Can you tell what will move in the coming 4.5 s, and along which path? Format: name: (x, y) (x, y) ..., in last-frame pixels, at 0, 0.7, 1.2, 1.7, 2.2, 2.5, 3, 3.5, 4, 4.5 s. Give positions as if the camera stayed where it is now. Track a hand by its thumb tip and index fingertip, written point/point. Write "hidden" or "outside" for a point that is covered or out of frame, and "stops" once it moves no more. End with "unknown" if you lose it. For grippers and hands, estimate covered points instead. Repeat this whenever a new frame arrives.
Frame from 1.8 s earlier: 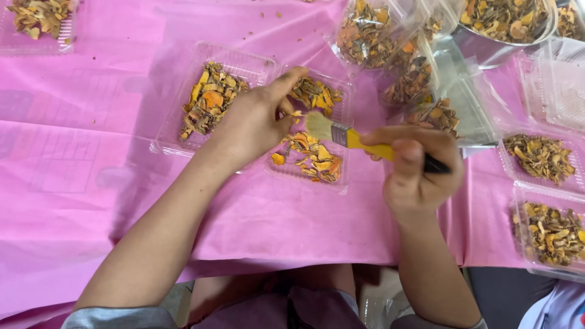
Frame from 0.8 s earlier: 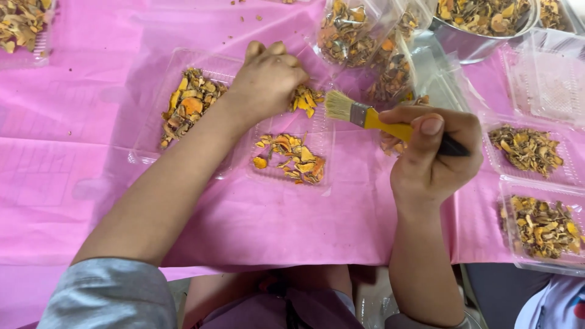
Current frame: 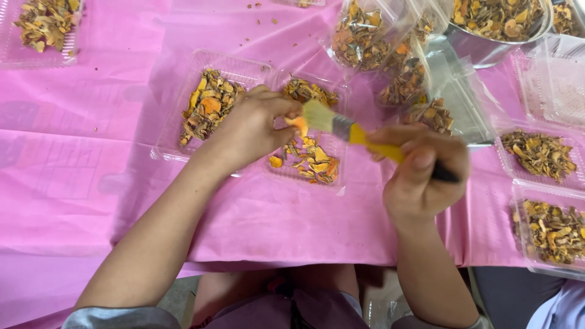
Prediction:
yellow-handled paintbrush: (375, 142) (360, 148) (373, 158) (373, 155) (353, 157) (387, 136) (386, 136) (378, 138) (363, 156) (411, 131)
curved orange turmeric slice: (299, 124) (297, 116) (294, 110) (295, 102) (292, 100) (299, 81) hidden hidden hidden hidden
left hand: (293, 134)/(301, 111) (301, 127)/(308, 109) (294, 116)/(302, 103) (291, 108)/(297, 80) (290, 108)/(295, 78) (297, 72)/(303, 70) (296, 167)/(291, 142) (291, 141)/(287, 148) (295, 118)/(298, 83) (305, 111)/(312, 105)
right hand: (423, 151)/(412, 151) (409, 178)/(397, 166) (412, 162)/(399, 157) (437, 157)/(409, 159) (389, 143)/(379, 153) (427, 120)/(417, 130) (425, 119)/(414, 127) (409, 120)/(403, 130) (393, 137)/(385, 143) (468, 119)/(451, 126)

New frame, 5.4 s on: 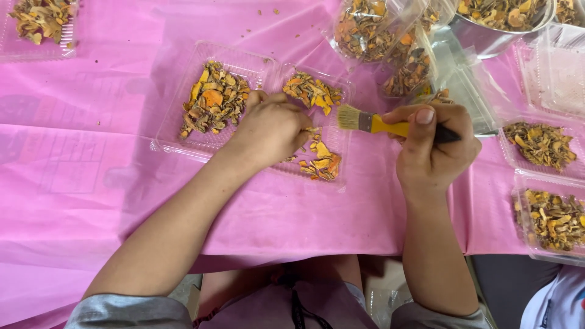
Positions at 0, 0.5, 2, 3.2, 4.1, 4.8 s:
yellow-handled paintbrush: (395, 126) (391, 140) (368, 158) (367, 145) (405, 144) (414, 139)
pale dried turmeric slice: (312, 131) (311, 97) (317, 87) (307, 101) (328, 82) hidden
left hand: (306, 136)/(306, 135) (314, 105)/(315, 110) (312, 102)/(316, 85) (303, 100)/(301, 98) (328, 93)/(331, 81) (325, 176)/(324, 144)
right hand: (427, 110)/(421, 117) (450, 128)/(431, 136) (411, 163)/(394, 159) (381, 138)/(382, 153) (448, 151)/(431, 147) (458, 138)/(443, 146)

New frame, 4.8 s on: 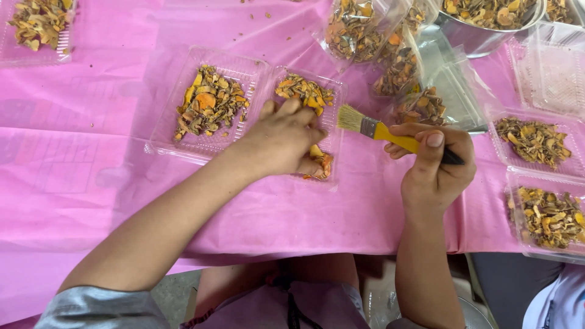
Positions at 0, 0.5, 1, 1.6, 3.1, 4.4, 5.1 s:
yellow-handled paintbrush: (396, 136) (393, 138) (390, 140) (357, 160) (348, 139) (406, 94) (392, 104)
broad yellow turmeric slice: hidden (311, 148) (302, 128) (307, 105) (303, 87) (187, 28) (197, 12)
left hand: (315, 175)/(314, 144) (295, 148)/(309, 145) (286, 120)/(310, 120) (290, 103)/(301, 74) (285, 87)/(279, 48) (286, 89)/(294, 86) (199, 33)/(171, 33)
right hand: (437, 133)/(425, 142) (428, 130)/(423, 142) (432, 136)/(423, 141) (383, 170)/(379, 174) (364, 149)/(358, 148) (449, 92)/(441, 99) (415, 104)/(411, 103)

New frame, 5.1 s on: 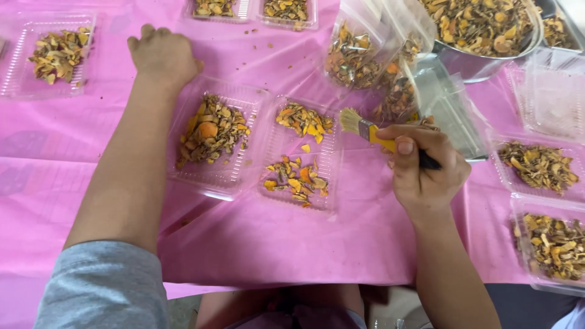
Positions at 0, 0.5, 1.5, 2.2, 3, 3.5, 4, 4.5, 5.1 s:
yellow-handled paintbrush: (384, 139) (382, 137) (361, 152) (352, 149) (368, 154) (363, 166) (354, 154) (359, 151) (346, 173)
broad yellow turmeric slice: (198, 50) (205, 40) (294, 115) hidden hidden hidden hidden hidden hidden
left hand: (203, 63)/(176, 64) (197, 52)/(197, 49) (289, 125)/(298, 113) (288, 182)/(293, 167) (305, 133)/(309, 113) (296, 124)/(308, 121) (292, 122)/(303, 107) (297, 123)/(309, 110) (296, 128)/(307, 107)
right hand: (406, 140)/(403, 138) (402, 144)/(402, 140) (372, 186)/(371, 179) (365, 165)/(364, 163) (417, 170)/(410, 164) (409, 165)/(394, 167) (399, 171)/(388, 163) (396, 168)/(390, 159) (385, 180)/(371, 178)

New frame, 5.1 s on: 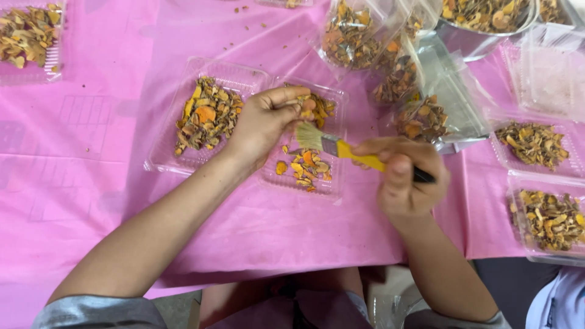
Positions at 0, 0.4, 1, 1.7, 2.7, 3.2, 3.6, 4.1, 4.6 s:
yellow-handled paintbrush: (360, 155) (374, 146) (378, 137) (385, 137) (383, 142) (363, 157) (377, 141) (395, 135) (386, 138)
thin dried turmeric slice: (306, 105) (299, 94) hidden hidden hidden hidden hidden hidden hidden
brownish dried turmeric slice: hidden hidden hidden (310, 128) (304, 108) (303, 101) (302, 80) hidden hidden
left hand: (300, 111)/(311, 89) (294, 103)/(310, 82) (305, 162)/(296, 138) (309, 125)/(318, 119) (307, 103)/(308, 99) (302, 97)/(303, 90) (302, 78)/(301, 71) (294, 87)/(296, 92) (316, 174)/(315, 133)
right hand: (403, 161)/(385, 160) (423, 158)/(401, 152) (418, 146)/(402, 145) (436, 150)/(415, 145) (428, 161)/(410, 151) (391, 154)/(381, 154) (411, 149)/(398, 145) (432, 137)/(417, 135) (411, 130)/(397, 135)

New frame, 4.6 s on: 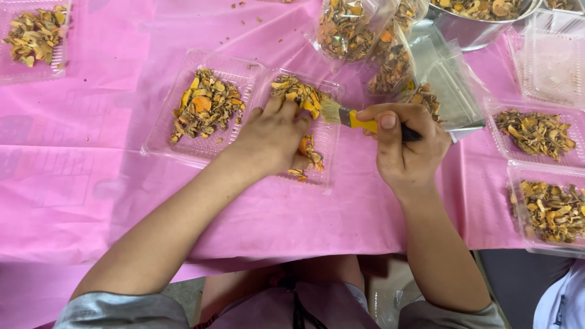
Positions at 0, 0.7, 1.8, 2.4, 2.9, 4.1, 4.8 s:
yellow-handled paintbrush: (367, 123) (324, 152) (312, 120) (331, 119) (335, 136) (345, 157) (365, 129)
small orange turmeric slice: hidden hidden hidden hidden hidden (283, 111) (293, 125)
left hand: (307, 164)/(307, 124) (265, 190)/(267, 167) (284, 180)/(280, 155) (283, 179)/(272, 166) (283, 160)/(274, 141) (277, 104)/(290, 94) (285, 116)/(298, 120)
right hand: (391, 113)/(379, 120) (344, 150)/(336, 152) (318, 133)/(318, 128) (352, 120)/(339, 121) (360, 132)/(348, 138) (374, 163)/(361, 164) (427, 136)/(406, 131)

